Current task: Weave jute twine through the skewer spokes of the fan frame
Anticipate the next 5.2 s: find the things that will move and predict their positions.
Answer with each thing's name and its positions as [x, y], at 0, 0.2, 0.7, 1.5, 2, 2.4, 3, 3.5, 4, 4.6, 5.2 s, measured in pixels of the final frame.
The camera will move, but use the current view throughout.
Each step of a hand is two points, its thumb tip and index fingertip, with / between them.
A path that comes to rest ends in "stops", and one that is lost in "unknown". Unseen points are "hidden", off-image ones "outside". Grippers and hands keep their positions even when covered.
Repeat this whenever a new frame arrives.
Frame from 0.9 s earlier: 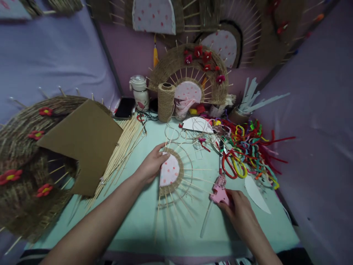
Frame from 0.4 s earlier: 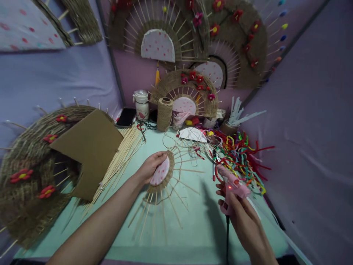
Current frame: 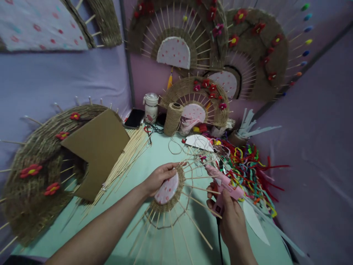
small fan frame with skewer spokes and dotted center: [172, 194] [172, 194] [169, 193] [169, 192] [169, 192] [169, 192] [169, 192] [168, 192] [170, 195] [167, 214] [154, 206]
pink hot glue gun: [225, 186] [218, 182] [215, 182] [207, 180] [204, 180] [204, 180] [205, 180] [205, 180] [207, 202] [205, 211] [205, 211]
loose jute twine strand: [191, 158] [191, 158] [191, 158] [191, 158] [191, 158] [191, 158] [191, 158] [191, 158] [191, 158] [192, 166] [187, 170]
left hand: [178, 171]/[182, 168] [176, 171]/[179, 168] [173, 168]/[178, 166] [173, 167]/[177, 166] [173, 166]/[176, 166] [173, 167]/[176, 167] [174, 168]/[176, 166] [173, 168]/[176, 167] [175, 168]/[178, 166] [180, 187]/[179, 180] [171, 183]/[173, 181]
right hand: [223, 189]/[213, 184] [217, 184]/[208, 183] [214, 183]/[204, 185] [207, 184]/[197, 184] [206, 182]/[195, 184] [205, 182]/[197, 182] [205, 182]/[196, 182] [204, 183]/[195, 184] [206, 208]/[206, 204] [182, 184]/[178, 179] [175, 180]/[175, 189]

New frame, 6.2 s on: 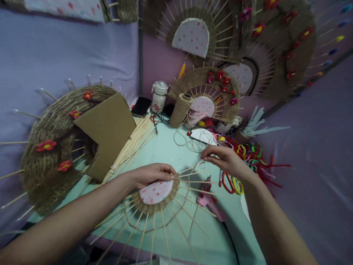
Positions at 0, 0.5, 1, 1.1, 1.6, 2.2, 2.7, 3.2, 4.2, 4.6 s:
small fan frame with skewer spokes and dotted center: [158, 199] [161, 207] [161, 207] [162, 207] [165, 202] [166, 187] [166, 192] [165, 195] [167, 184] [165, 182]
loose jute twine strand: [197, 161] [187, 165] [187, 166] [187, 166] [191, 164] [197, 159] [194, 163] [193, 165] [194, 153] [194, 153]
left hand: [176, 179]/[176, 177] [181, 187]/[180, 184] [182, 188]/[181, 187] [182, 188]/[181, 186] [183, 181]/[189, 166] [183, 165]/[188, 156] [183, 169]/[189, 155] [182, 172]/[187, 157] [181, 162]/[182, 156] [179, 162]/[180, 157]
right hand: [204, 158]/[201, 158] [186, 162]/[186, 163] [187, 163]/[186, 164] [187, 163]/[186, 165] [186, 163]/[186, 165] [202, 163]/[201, 163] [195, 167]/[193, 167] [193, 169]/[192, 170] [212, 195]/[212, 188] [209, 205]/[211, 196]

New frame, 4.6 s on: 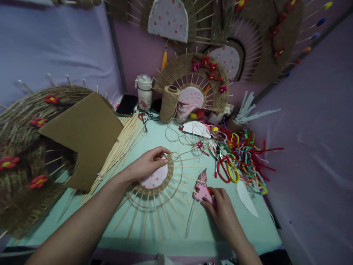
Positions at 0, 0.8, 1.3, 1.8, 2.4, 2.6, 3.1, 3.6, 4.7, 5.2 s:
small fan frame with skewer spokes and dotted center: [155, 184] [160, 195] [159, 194] [159, 194] [159, 192] [156, 189] [161, 201] [160, 200] [159, 199] [157, 198]
pink hot glue gun: [202, 191] [206, 183] [202, 182] [203, 183] [224, 182] [222, 187] [205, 199] stops
loose jute twine strand: [183, 149] [183, 149] [183, 149] [183, 149] [183, 149] [183, 149] [183, 149] [179, 156] [185, 160] [184, 161]
left hand: [169, 161]/[170, 155] [173, 173]/[178, 167] [172, 172]/[178, 166] [172, 172]/[177, 166] [171, 170]/[175, 163] [167, 163]/[168, 154] [174, 175]/[172, 148] [174, 176]/[174, 150] [174, 174]/[182, 161] [172, 172]/[180, 161]
right hand: [205, 199]/[207, 189] [210, 194]/[203, 198] [206, 193]/[203, 202] [206, 193]/[206, 205] [223, 191]/[214, 190] [221, 196]/[221, 193] [209, 179]/[204, 169] [180, 162]/[176, 163] [184, 163]/[183, 163] [185, 167]/[184, 166]

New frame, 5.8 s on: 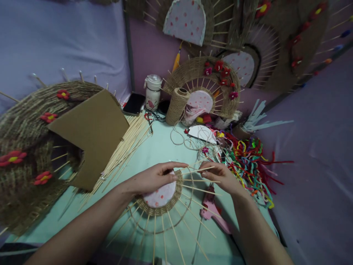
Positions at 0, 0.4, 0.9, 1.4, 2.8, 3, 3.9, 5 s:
small fan frame with skewer spokes and dotted center: [162, 202] [162, 201] [162, 197] [162, 196] [171, 189] [173, 189] [173, 186] [175, 193]
pink hot glue gun: [210, 209] [210, 209] [210, 209] [210, 209] [210, 209] [210, 209] [270, 202] [202, 176]
loose jute twine strand: [196, 168] [203, 164] [202, 164] [192, 171] [192, 168] [192, 165] [189, 150] [189, 150]
left hand: [180, 176]/[187, 165] [179, 176]/[187, 165] [176, 171]/[183, 159] [176, 168]/[181, 153] [174, 161]/[177, 159] [173, 160]/[172, 158] [173, 157]/[171, 156] [179, 166]/[179, 164]
right hand: [202, 174]/[199, 175] [216, 165]/[211, 165] [215, 167]/[212, 164] [198, 180]/[193, 177] [188, 175]/[185, 179] [190, 177]/[186, 177] [260, 209]/[247, 198] [198, 185]/[195, 196]

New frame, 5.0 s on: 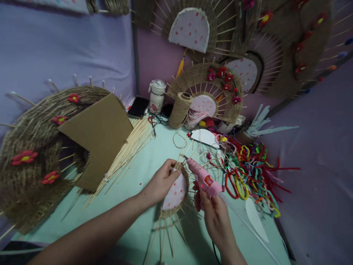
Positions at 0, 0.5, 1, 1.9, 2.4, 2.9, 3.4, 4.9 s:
small fan frame with skewer spokes and dotted center: [178, 197] [178, 196] [178, 196] [178, 196] [172, 187] [173, 191] [171, 204] [171, 201]
pink hot glue gun: [205, 180] [205, 183] [205, 182] [212, 187] [225, 210] [222, 221] stops
loose jute twine strand: [193, 152] [193, 152] [193, 152] [193, 152] [193, 152] [193, 152] [191, 164] [191, 166]
left hand: [182, 169]/[182, 168] [181, 169]/[181, 167] [181, 169]/[181, 168] [181, 169]/[181, 168] [172, 158]/[171, 156] [175, 162]/[174, 161] [178, 173]/[180, 168] [177, 173]/[182, 156]
right hand: [201, 190]/[198, 201] [202, 192]/[197, 202] [203, 192]/[197, 205] [209, 196]/[201, 196] [223, 216]/[223, 207] [225, 227]/[233, 216] [194, 167]/[192, 160] [196, 169]/[194, 168]

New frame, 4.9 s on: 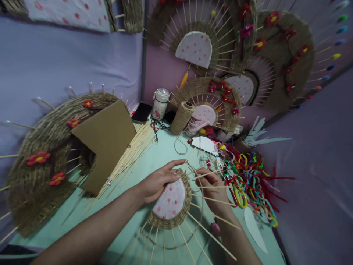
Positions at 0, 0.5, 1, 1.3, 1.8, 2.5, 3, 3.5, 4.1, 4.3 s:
small fan frame with skewer spokes and dotted center: [174, 206] [169, 202] [168, 200] [166, 200] [165, 200] [172, 198] [176, 204] [177, 206] stops
loose jute twine strand: [194, 172] [199, 176] [201, 175] [204, 172] [204, 171] [195, 178] [197, 175] [191, 167] stops
left hand: [181, 178]/[185, 162] [179, 174]/[182, 160] [178, 172]/[180, 158] [177, 174]/[180, 160] [177, 175]/[180, 161] [177, 171]/[180, 156] [180, 177]/[184, 162] [183, 180]/[186, 168] stops
right hand: [198, 175]/[196, 174] [209, 179]/[205, 177] [212, 180]/[209, 180] [216, 172]/[213, 174] [217, 171]/[215, 173] [199, 186]/[198, 188] [215, 181]/[212, 180] [194, 169]/[192, 168] [193, 172]/[191, 170] [194, 173]/[191, 169]

